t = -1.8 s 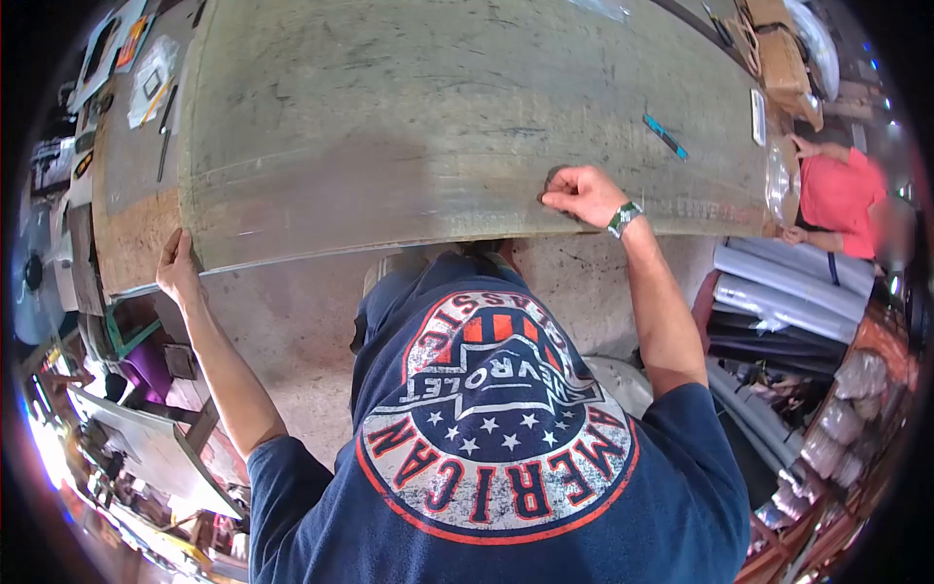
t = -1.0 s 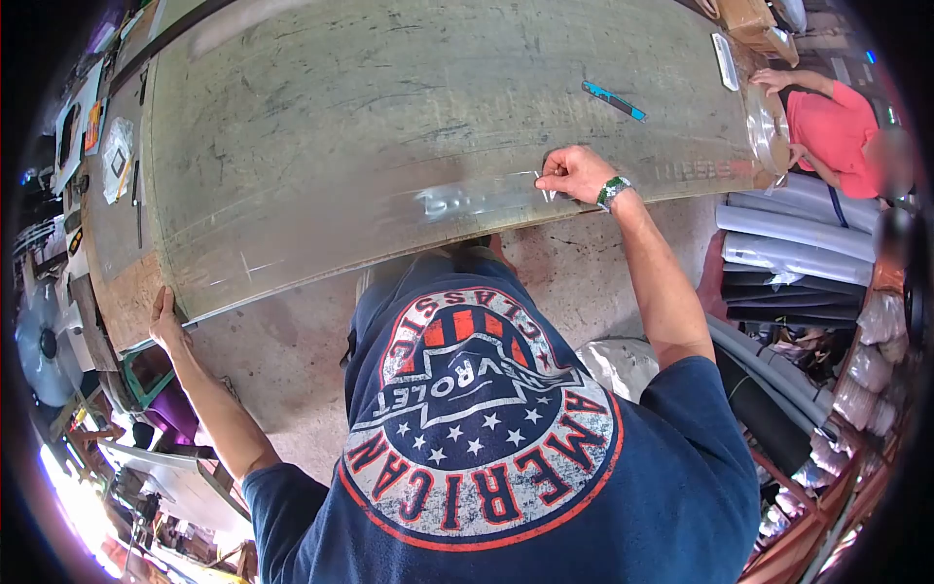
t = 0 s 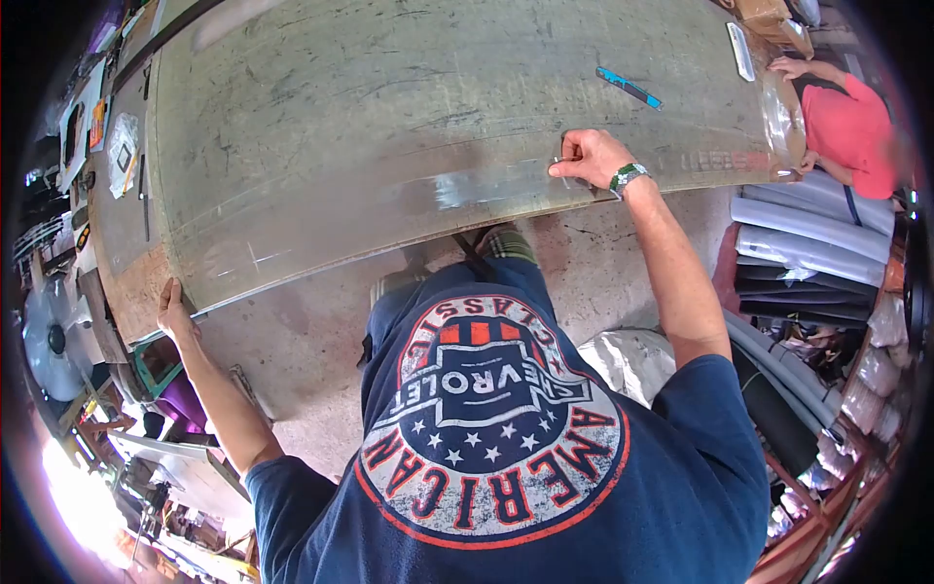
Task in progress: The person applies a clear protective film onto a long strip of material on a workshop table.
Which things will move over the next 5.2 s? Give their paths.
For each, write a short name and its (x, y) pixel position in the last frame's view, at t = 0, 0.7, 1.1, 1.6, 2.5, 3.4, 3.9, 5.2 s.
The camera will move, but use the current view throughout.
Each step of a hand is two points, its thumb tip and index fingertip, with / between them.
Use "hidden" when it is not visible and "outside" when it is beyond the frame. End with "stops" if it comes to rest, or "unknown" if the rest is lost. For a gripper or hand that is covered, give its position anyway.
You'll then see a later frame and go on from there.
blue utility knife: (629, 88) (629, 88) (629, 88) (618, 84) (590, 232) (555, 204) (587, 196) (566, 163)
clear plastic film strip: (350, 219) (330, 224) (349, 210) (352, 214) (342, 214) (337, 212) (350, 207) (357, 143)
left hand: (175, 281)/(174, 278) (520, 179)/(547, 168) (517, 180)/(546, 167) (516, 180)/(545, 166) (508, 175)/(537, 163) (508, 175)/(538, 161) (491, 170)/(531, 163) (348, 146)/(342, 138)
right hand: (554, 173)/(575, 164) (559, 173)/(569, 158) (577, 160)/(588, 145) (633, 92)/(636, 86) (583, 209)/(566, 208) (541, 183)/(540, 184) (582, 201)/(602, 165) (451, 44)/(449, 52)

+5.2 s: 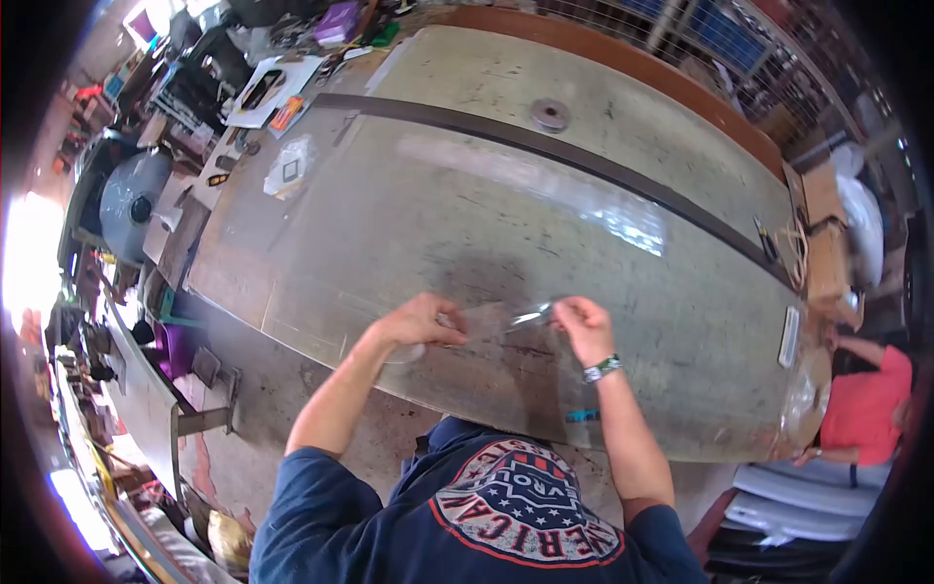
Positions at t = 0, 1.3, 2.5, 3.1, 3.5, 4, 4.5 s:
blue utility knife: (584, 415) (584, 415) (587, 412) (636, 371) (663, 345) stops
clear plastic film strip: (460, 318) (533, 201) (543, 172) stops
clear plastic film strip: hidden hidden (654, 421) (620, 433) (601, 433) (434, 384) (362, 358)
left hand: (460, 342)/(459, 331) (402, 133)/(390, 127) (576, 394)/(580, 386) (521, 428)/(516, 428) (446, 422)/(436, 408) (332, 341)/(315, 317) (277, 313)/(265, 299)
right hand: (560, 305)/(556, 309) (674, 235)/(674, 237) (611, 419)/(615, 411) (657, 360)/(661, 355) (546, 459)/(545, 446) (525, 421)/(526, 419) (488, 402)/(491, 401)

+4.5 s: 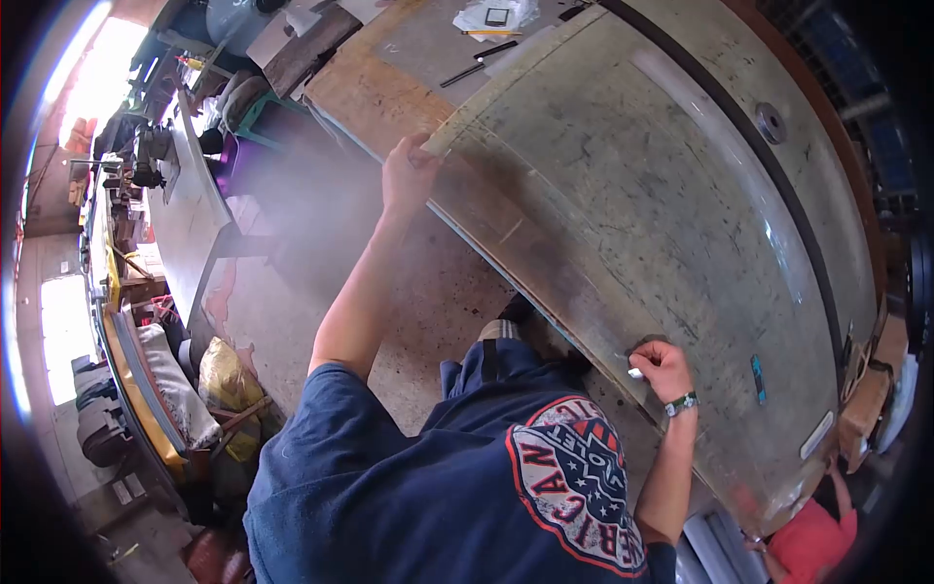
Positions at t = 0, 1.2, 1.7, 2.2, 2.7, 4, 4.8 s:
clear plastic film strip: (533, 255) (542, 263) (574, 302) (579, 308) (578, 304) (580, 301) (551, 266)
left hand: (436, 158)/(425, 137) (431, 149)/(421, 141) (423, 147)/(415, 138) (416, 144)/(412, 137) (414, 142)/(409, 135) (418, 143)/(412, 136) (431, 153)/(423, 144)
right hand: (633, 358)/(634, 358) (645, 375)/(648, 377) (673, 409)/(675, 410) (676, 409)/(680, 412) (678, 407)/(682, 412) stops

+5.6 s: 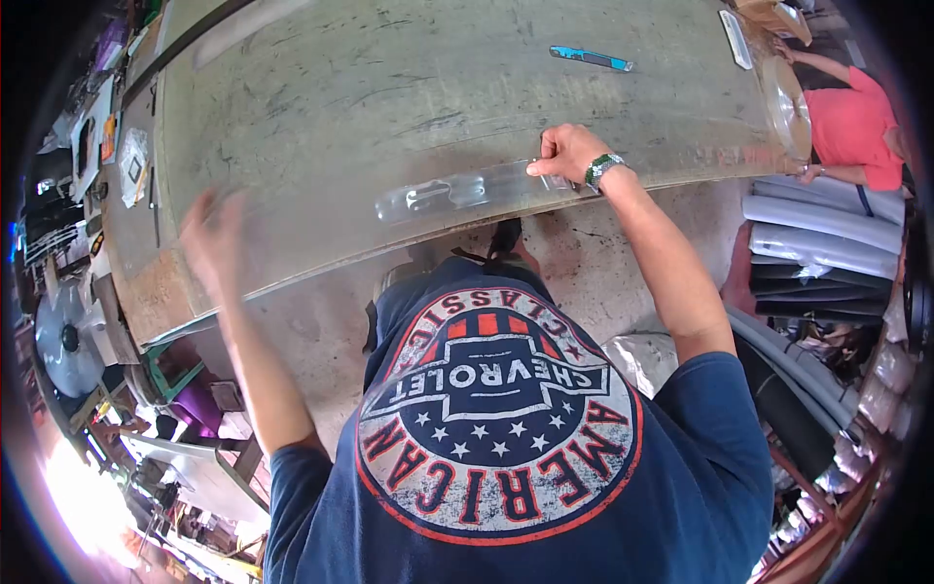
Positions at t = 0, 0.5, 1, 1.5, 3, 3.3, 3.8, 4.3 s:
blue utility knife: (591, 58) (591, 58) (591, 58) (581, 66) (550, 205) (545, 199) (622, 189) (547, 167)
clear plastic film strip: (358, 219) (352, 218) (366, 210) (372, 207) (342, 229) (341, 230) (350, 224) (365, 229)
left hand: (239, 196)/(214, 194) (510, 186)/(529, 173) (507, 184)/(530, 170) (506, 183)/(527, 169) (498, 185)/(523, 168) (497, 184)/(522, 167) (488, 185)/(520, 171) (493, 181)/(490, 141)
right hand: (533, 172)/(553, 161) (536, 173)/(549, 156) (602, 106)/(609, 99) (595, 67)/(602, 60) (533, 189)/(530, 189) (525, 182)/(525, 179) (592, 199)/(610, 183) (556, 170)/(559, 151)

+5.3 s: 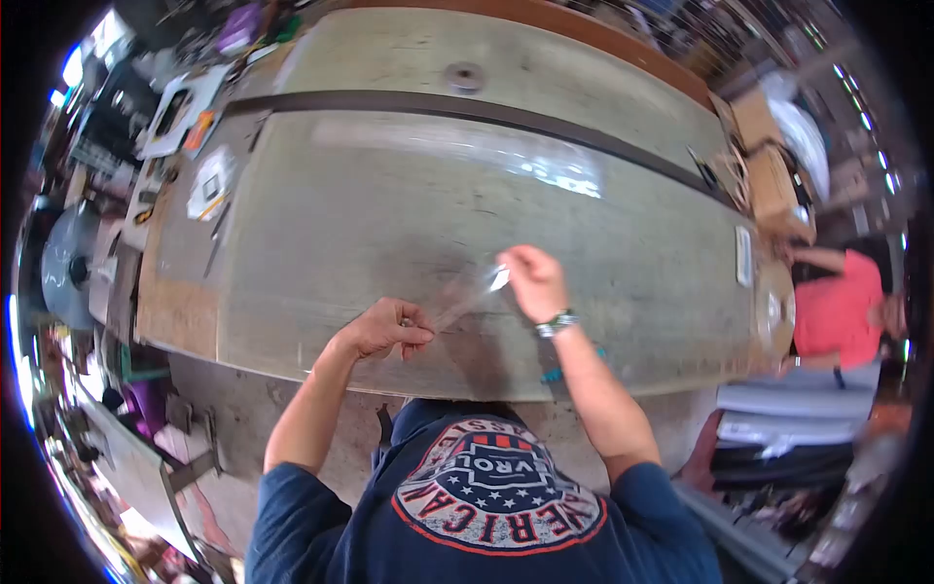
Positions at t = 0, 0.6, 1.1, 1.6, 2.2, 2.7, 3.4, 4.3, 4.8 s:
blue utility knife: (569, 368) (569, 368) (569, 368) (569, 368) (569, 368) (566, 370) (590, 295) (601, 292) (601, 292)
clear plastic film strip: (445, 312) (447, 151) (454, 165) (462, 138) stops
clear plastic film strip: hidden hidden hidden hidden hidden (611, 378) (571, 374) (355, 381) (301, 355)
left hand: (429, 339)/(427, 336) (312, 135)/(304, 138) (313, 125)/(304, 123) (274, 139)/(280, 146) (533, 385)/(534, 343) (540, 368)/(545, 358) (458, 394)/(455, 392) (282, 363)/(276, 354) (222, 327)/(216, 324)
right hand: (505, 260)/(503, 261) (609, 160)/(607, 166) (611, 173)/(610, 176) (634, 183)/(631, 185) (599, 307)/(603, 295) (592, 375)/(591, 367) (607, 299)/(611, 294) (434, 399)/(432, 394) (396, 366)/(402, 370)

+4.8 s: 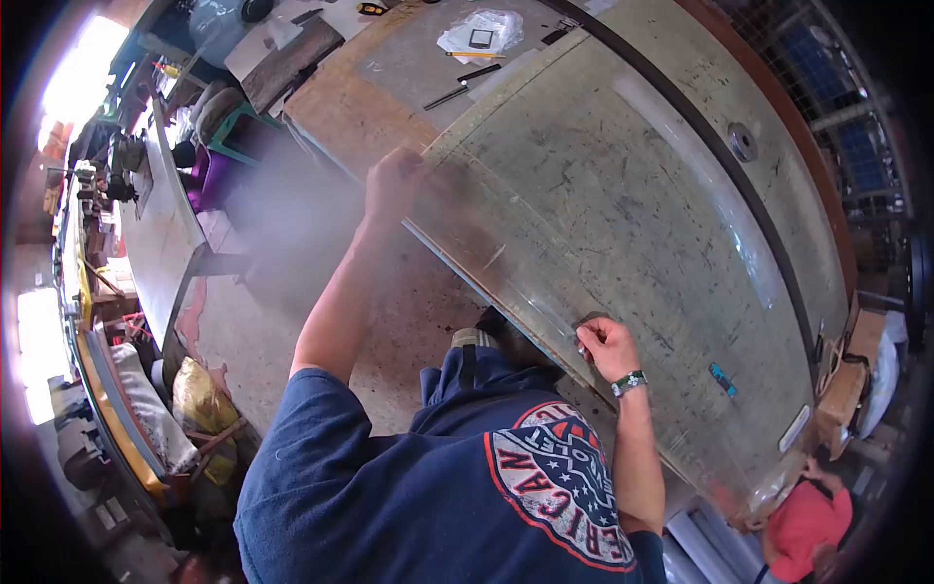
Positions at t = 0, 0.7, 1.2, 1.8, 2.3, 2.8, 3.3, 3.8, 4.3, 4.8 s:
clear plastic film strip: (504, 258) (498, 255) (502, 260) (563, 320) (577, 330) (577, 331) (577, 328) (591, 335) (608, 352) (628, 363)
left hand: (425, 169)/(419, 161) (423, 175)/(406, 167) (418, 170)/(410, 165) (416, 166)/(404, 162) (416, 165)/(406, 163) (412, 164)/(405, 161) (412, 163)/(403, 162) (640, 321)/(653, 292) (649, 405)/(667, 415) (649, 406)/(667, 413)
right hand: (580, 330)/(580, 336) (577, 325)/(577, 331) (584, 338)/(586, 341) (655, 419)/(657, 419) (664, 420)/(668, 424) (666, 421)/(670, 425) (666, 421)/(677, 426) (666, 419)/(677, 422) (666, 420)/(678, 419) (727, 397)/(737, 388)

